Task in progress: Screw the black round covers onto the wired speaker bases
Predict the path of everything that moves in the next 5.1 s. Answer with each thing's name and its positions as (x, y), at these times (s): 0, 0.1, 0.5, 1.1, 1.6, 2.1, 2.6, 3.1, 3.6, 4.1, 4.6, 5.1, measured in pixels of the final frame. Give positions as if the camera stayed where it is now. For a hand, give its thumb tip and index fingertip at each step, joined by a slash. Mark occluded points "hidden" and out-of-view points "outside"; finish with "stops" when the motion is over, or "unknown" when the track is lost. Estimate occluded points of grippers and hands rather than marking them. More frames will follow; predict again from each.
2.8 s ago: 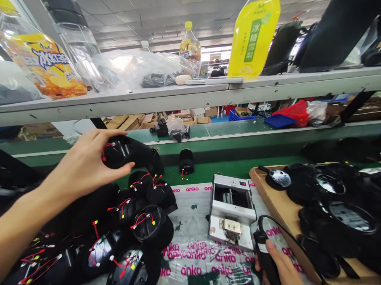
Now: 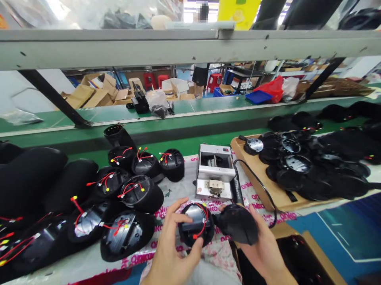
black wired speaker base: (195, 224) (196, 223) (201, 226) (201, 229) (198, 225) (202, 225) (201, 225) (202, 228) (204, 227) (199, 226) (194, 227) (198, 228)
black round cover with strap: (238, 223) (232, 222) (226, 217) (224, 202) (230, 208) (231, 221) (230, 220) (228, 221) (233, 219) (229, 227) (208, 229) (199, 227)
left hand: (191, 233)/(189, 223) (195, 225)/(194, 236) (203, 212)/(205, 217) (209, 217)/(211, 218) (204, 216)/(209, 218) (208, 216)/(212, 220) (204, 216)/(209, 214) (205, 216)/(213, 219) (210, 217)/(216, 223) (203, 220)/(211, 223) (199, 226)/(201, 219) (179, 226)/(184, 201)
right hand: (248, 204)/(229, 210) (240, 206)/(220, 210) (242, 210)/(221, 199) (239, 194)/(211, 185) (248, 201)/(215, 191) (239, 233)/(220, 194) (242, 231)/(220, 196) (237, 236)/(217, 198) (249, 222)/(220, 198) (222, 262)/(215, 202) (197, 283)/(202, 204) (182, 261)/(202, 207)

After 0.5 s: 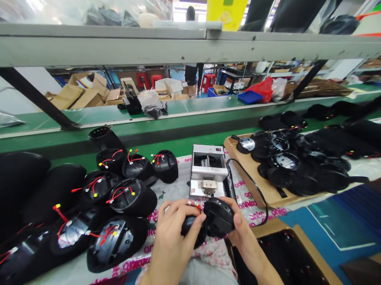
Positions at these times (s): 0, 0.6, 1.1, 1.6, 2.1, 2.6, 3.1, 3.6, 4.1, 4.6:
black round cover with strap: (218, 217) (216, 202) (222, 208) (222, 221) (221, 221) (218, 221) (224, 219) (220, 228) (200, 231) (191, 229)
left hand: (196, 213)/(197, 218) (201, 218)/(203, 219) (197, 218)/(201, 220) (200, 217)/(204, 221) (196, 217)/(201, 215) (197, 217)/(205, 220) (203, 218)/(208, 224) (195, 222)/(203, 224) (192, 228)/(193, 220) (170, 229)/(176, 203)
right hand: (234, 209)/(214, 199) (230, 194)/(204, 186) (239, 200)/(207, 192) (229, 233)/(212, 195) (232, 231)/(212, 197) (227, 237)/(209, 198) (239, 221)/(212, 198) (213, 263)/(207, 203) outside/(194, 205) (175, 265)/(195, 208)

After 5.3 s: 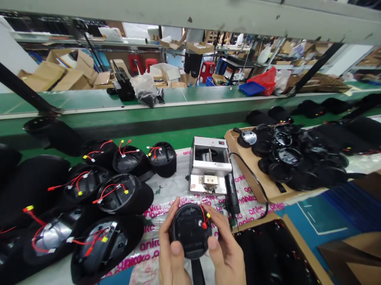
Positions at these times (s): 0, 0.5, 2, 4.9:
black electric screwdriver: (232, 194) (232, 194) (304, 204) (311, 195)
left hand: (172, 238)/(174, 210) (175, 233)/(178, 210) (187, 199)/(204, 211) (211, 258)/(211, 219)
right hand: (207, 236)/(205, 210) (207, 234)/(206, 212) (362, 195)/(301, 192) unknown

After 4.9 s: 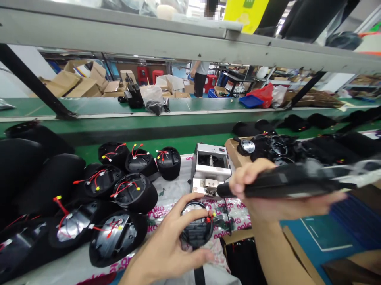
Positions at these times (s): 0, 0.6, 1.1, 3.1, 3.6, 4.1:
black electric screwdriver: (280, 182) (271, 191) (260, 204) hidden (263, 206) (246, 188)
left hand: (212, 250)/(212, 217) (206, 248)/(209, 234) (209, 247)/(209, 236) (203, 201)/(205, 211) (198, 191)/(202, 207) (210, 236)/(184, 203)

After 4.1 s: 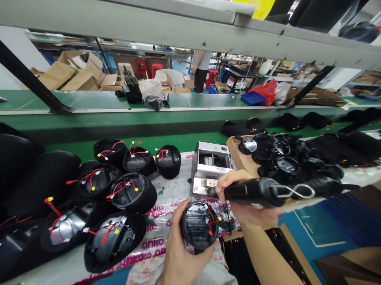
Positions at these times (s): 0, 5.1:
black electric screwdriver: (253, 192) (234, 265)
black wired speaker base: (199, 226) (188, 227)
black round cover with strap: (199, 223) (189, 224)
left hand: (210, 238)/(184, 203) (191, 239)/(186, 232)
right hand: (280, 208)/(223, 181) (220, 244)/outside

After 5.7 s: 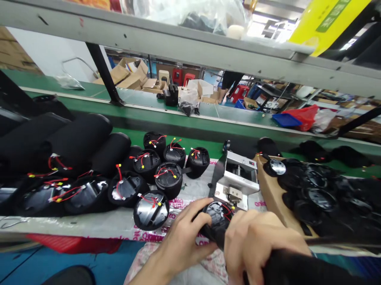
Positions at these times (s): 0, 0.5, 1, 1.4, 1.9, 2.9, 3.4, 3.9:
black electric screwdriver: (274, 261) (270, 215) (269, 194) (315, 203) (292, 210) (348, 228) hidden hidden
black wired speaker base: (216, 222) hidden (185, 124) (185, 124) (199, 126) stops
black round cover with strap: (217, 219) hidden (185, 115) (183, 116) (195, 117) stops
black wired speaker base with cover: (168, 179) (168, 179) (168, 179) (168, 179) (168, 179) (192, 194) (219, 221) (228, 224)
left hand: (212, 236)/(211, 227) (201, 179)/(173, 157) (185, 126)/(180, 119) (183, 130)/(176, 117) (165, 193)/(154, 172) (183, 206)/(201, 178) (208, 243)/(224, 201) (219, 203)/(227, 204)

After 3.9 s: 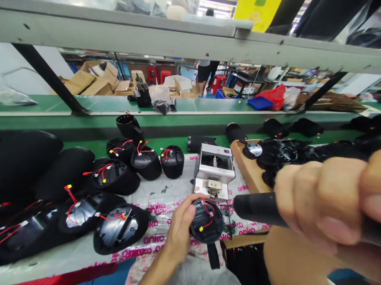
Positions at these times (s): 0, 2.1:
left hand: (193, 202)/(205, 199) (197, 213)/(199, 195)

